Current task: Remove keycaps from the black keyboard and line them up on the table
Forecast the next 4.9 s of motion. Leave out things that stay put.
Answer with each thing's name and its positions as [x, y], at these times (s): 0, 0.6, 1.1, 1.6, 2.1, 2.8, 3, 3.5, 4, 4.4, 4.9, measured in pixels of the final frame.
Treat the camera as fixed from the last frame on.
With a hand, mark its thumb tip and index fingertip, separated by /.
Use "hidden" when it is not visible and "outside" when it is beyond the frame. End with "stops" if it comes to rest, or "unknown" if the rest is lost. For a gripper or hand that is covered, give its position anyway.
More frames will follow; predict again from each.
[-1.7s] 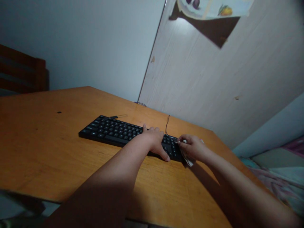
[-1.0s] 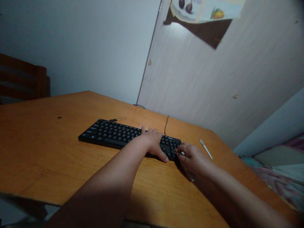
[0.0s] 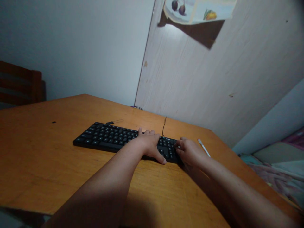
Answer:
white cleaning wipe: [181, 156] [187, 167] [181, 154] [183, 159] [190, 163] [185, 157] [187, 160] [191, 158] [191, 162] [201, 175] [189, 166]
right hand: [179, 150]/[176, 151] [185, 165]/[180, 165] [177, 142]/[175, 143] [181, 159]/[178, 159] [185, 149]/[182, 151] [184, 157]/[181, 157] [187, 161]/[184, 164] [186, 145]/[183, 146] [185, 151]/[182, 152] [193, 163]/[188, 163] [183, 153]/[179, 154]

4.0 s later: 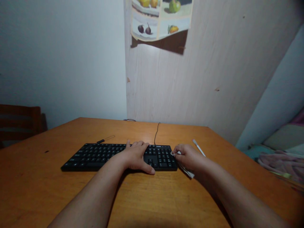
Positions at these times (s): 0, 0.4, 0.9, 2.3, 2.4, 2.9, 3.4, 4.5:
white cleaning wipe: [183, 167] [192, 179] [180, 173] [174, 168] [170, 167] [167, 168] [166, 166] [163, 170]
right hand: [176, 156]/[174, 158] [183, 168]/[178, 170] [172, 160]/[169, 160] [170, 169]/[166, 170] [168, 168]/[164, 169] [167, 169]/[163, 169] [161, 166]/[157, 166] [161, 169]/[159, 171]

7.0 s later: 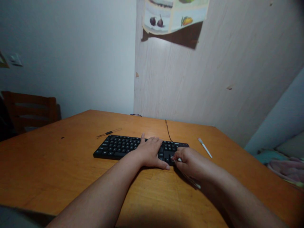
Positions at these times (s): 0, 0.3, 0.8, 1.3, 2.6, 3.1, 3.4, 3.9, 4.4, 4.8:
white cleaning wipe: [182, 168] [181, 166] [181, 175] [182, 176] [176, 158] [176, 155] [178, 155] [181, 157] stops
left hand: [170, 170]/[164, 142] [169, 170]/[164, 142] [170, 170]/[164, 143] [170, 170]/[164, 143] [165, 169]/[159, 142] [164, 168]/[159, 142] [165, 169]/[159, 142] [165, 169]/[159, 143] stops
right hand: [179, 164]/[174, 165] [177, 162]/[174, 164] [172, 166]/[170, 168] [172, 166]/[171, 169] [172, 153]/[168, 153] [176, 155]/[171, 154] [178, 154]/[173, 154] [176, 147]/[173, 146] [177, 148]/[174, 148] [177, 149]/[174, 149]

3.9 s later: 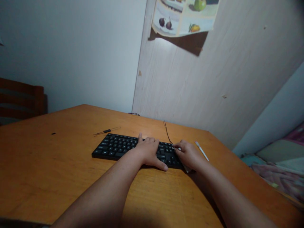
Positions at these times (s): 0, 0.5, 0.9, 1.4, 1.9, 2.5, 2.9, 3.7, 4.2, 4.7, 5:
white cleaning wipe: [181, 159] [182, 160] [182, 160] [178, 159] [179, 161] [183, 161] [184, 160] [184, 158] [182, 158] [186, 158] [188, 161]

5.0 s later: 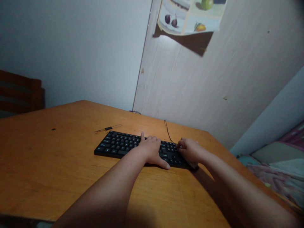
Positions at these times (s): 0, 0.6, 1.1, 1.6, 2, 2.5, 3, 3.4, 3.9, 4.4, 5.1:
white cleaning wipe: [189, 160] [189, 166] [187, 160] [187, 153] [177, 149] [161, 147] [168, 150] [169, 151] [168, 152] [180, 155] [178, 160]
left hand: [170, 170]/[161, 145] [171, 170]/[162, 144] [170, 169]/[162, 144] [166, 154]/[156, 136] [149, 124]/[144, 127] [148, 122]/[143, 131] [150, 124]/[144, 132] [151, 126]/[143, 132] [152, 127]/[144, 132] [152, 129]/[144, 132] [153, 130]/[145, 133]
right hand: [180, 149]/[177, 149] [187, 166]/[184, 167] [182, 153]/[179, 154] [179, 144]/[176, 145] [170, 141]/[167, 143] [153, 138]/[151, 140] [158, 142]/[156, 143] [159, 142]/[157, 144] [160, 143]/[157, 143] [170, 145]/[168, 145] [170, 150]/[168, 152]

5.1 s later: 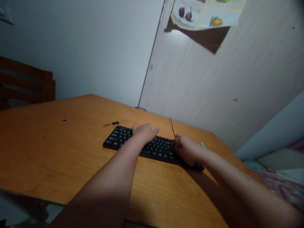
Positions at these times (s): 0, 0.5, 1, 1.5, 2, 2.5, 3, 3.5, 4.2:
white cleaning wipe: [184, 158] [181, 154] [181, 154] [180, 158] [176, 152] [171, 158] [178, 162] [162, 160] [173, 149]
left hand: [160, 128]/[151, 129] [159, 128]/[150, 130] [161, 129]/[150, 131] [159, 130]/[150, 131] [160, 130]/[150, 131] [160, 130]/[151, 131] [161, 131]/[151, 132] [161, 131]/[151, 131] [169, 128]/[169, 136]
right hand: [176, 148]/[174, 150] [179, 154]/[176, 156] [180, 155]/[177, 155] [176, 154]/[173, 154] [174, 154]/[171, 155] [168, 154]/[165, 155] [175, 158]/[171, 159] [160, 156]/[156, 157] [176, 136]/[173, 138]

